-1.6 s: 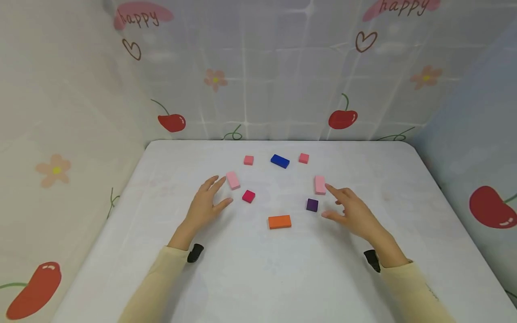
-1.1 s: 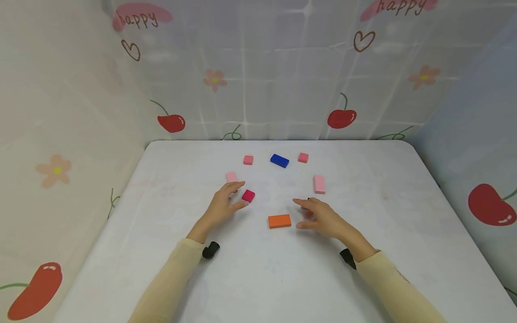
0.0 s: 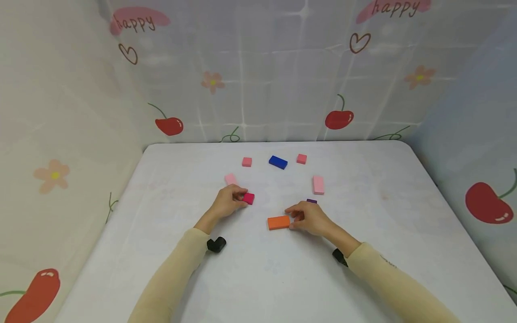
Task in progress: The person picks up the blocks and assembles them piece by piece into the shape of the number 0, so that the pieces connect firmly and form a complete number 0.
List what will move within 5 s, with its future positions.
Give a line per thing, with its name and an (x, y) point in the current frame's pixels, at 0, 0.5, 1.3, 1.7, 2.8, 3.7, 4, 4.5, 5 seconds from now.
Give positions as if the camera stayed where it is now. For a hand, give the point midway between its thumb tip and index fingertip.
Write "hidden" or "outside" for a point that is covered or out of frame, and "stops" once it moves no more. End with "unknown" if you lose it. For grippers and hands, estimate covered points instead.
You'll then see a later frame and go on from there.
magenta square block: (249, 198) (250, 201) (254, 213) (256, 219) (259, 222) stops
left hand: (250, 198) (251, 200) (254, 214) (256, 220) (259, 226) stops
right hand: (291, 220) (291, 220) (291, 223) (291, 227) (289, 233) (302, 215) (319, 200) (317, 205) (315, 210)

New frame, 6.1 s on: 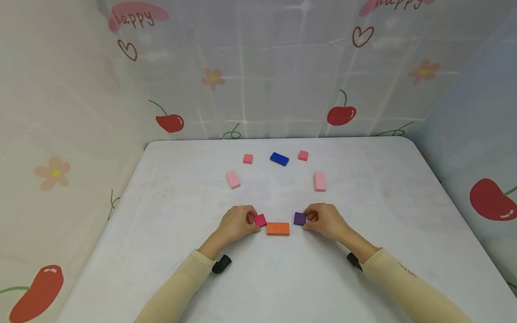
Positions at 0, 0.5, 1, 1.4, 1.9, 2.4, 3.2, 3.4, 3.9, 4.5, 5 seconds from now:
light pink rectangular block: (320, 181) (320, 181) (320, 181) (320, 181) (320, 181) (320, 181) (309, 188) (306, 191) (300, 196) (295, 201) (294, 203)
right hand: (306, 222) (302, 223) (301, 224) (301, 224) (320, 193) (327, 177) (315, 187) (312, 190) (306, 194) (301, 200) (300, 201)

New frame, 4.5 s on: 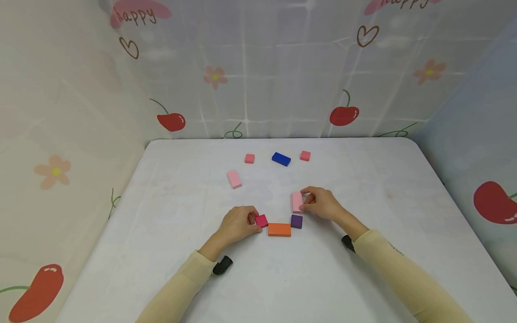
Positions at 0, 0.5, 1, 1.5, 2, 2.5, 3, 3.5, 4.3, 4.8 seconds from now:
light pink rectangular block: (234, 179) (234, 179) (234, 179) (234, 179) (234, 179) (234, 179) (234, 179) (234, 179) (236, 180) (249, 190)
left hand: (262, 224) (262, 224) (262, 224) (262, 224) (262, 224) (262, 223) (248, 204) (231, 181) (236, 180) (249, 190)
right hand: (303, 200) (302, 201) (301, 203) (301, 202) (300, 211) stops

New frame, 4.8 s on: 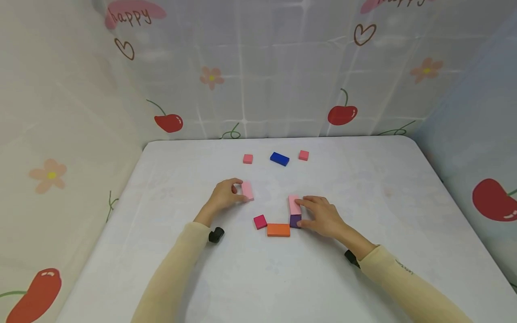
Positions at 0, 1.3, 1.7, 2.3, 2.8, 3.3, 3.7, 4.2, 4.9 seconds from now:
light pink rectangular block: (247, 190) (258, 202) stops
left hand: (247, 190) (258, 203) (259, 204) (257, 201) (262, 213) stops

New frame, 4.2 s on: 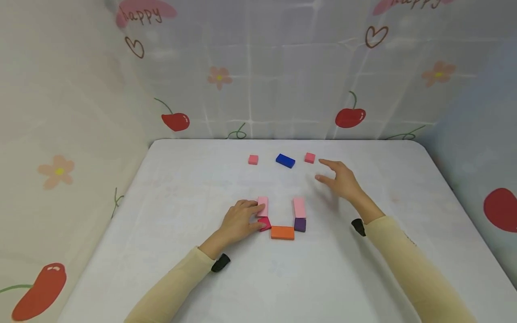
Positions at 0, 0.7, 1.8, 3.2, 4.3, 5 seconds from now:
small coral pink square block: (309, 158) (309, 158) (308, 158) (306, 171) (299, 185) (296, 190)
right hand: (320, 170) (319, 156) (316, 157) (313, 169) (305, 183) (302, 189)

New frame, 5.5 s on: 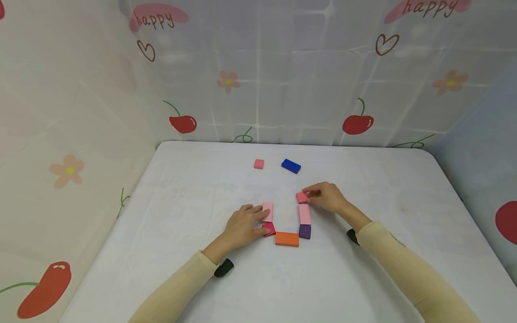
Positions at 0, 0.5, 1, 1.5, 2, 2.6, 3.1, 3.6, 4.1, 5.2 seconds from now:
right hand: (308, 195) (308, 196) (308, 196) (304, 214) (306, 219) stops

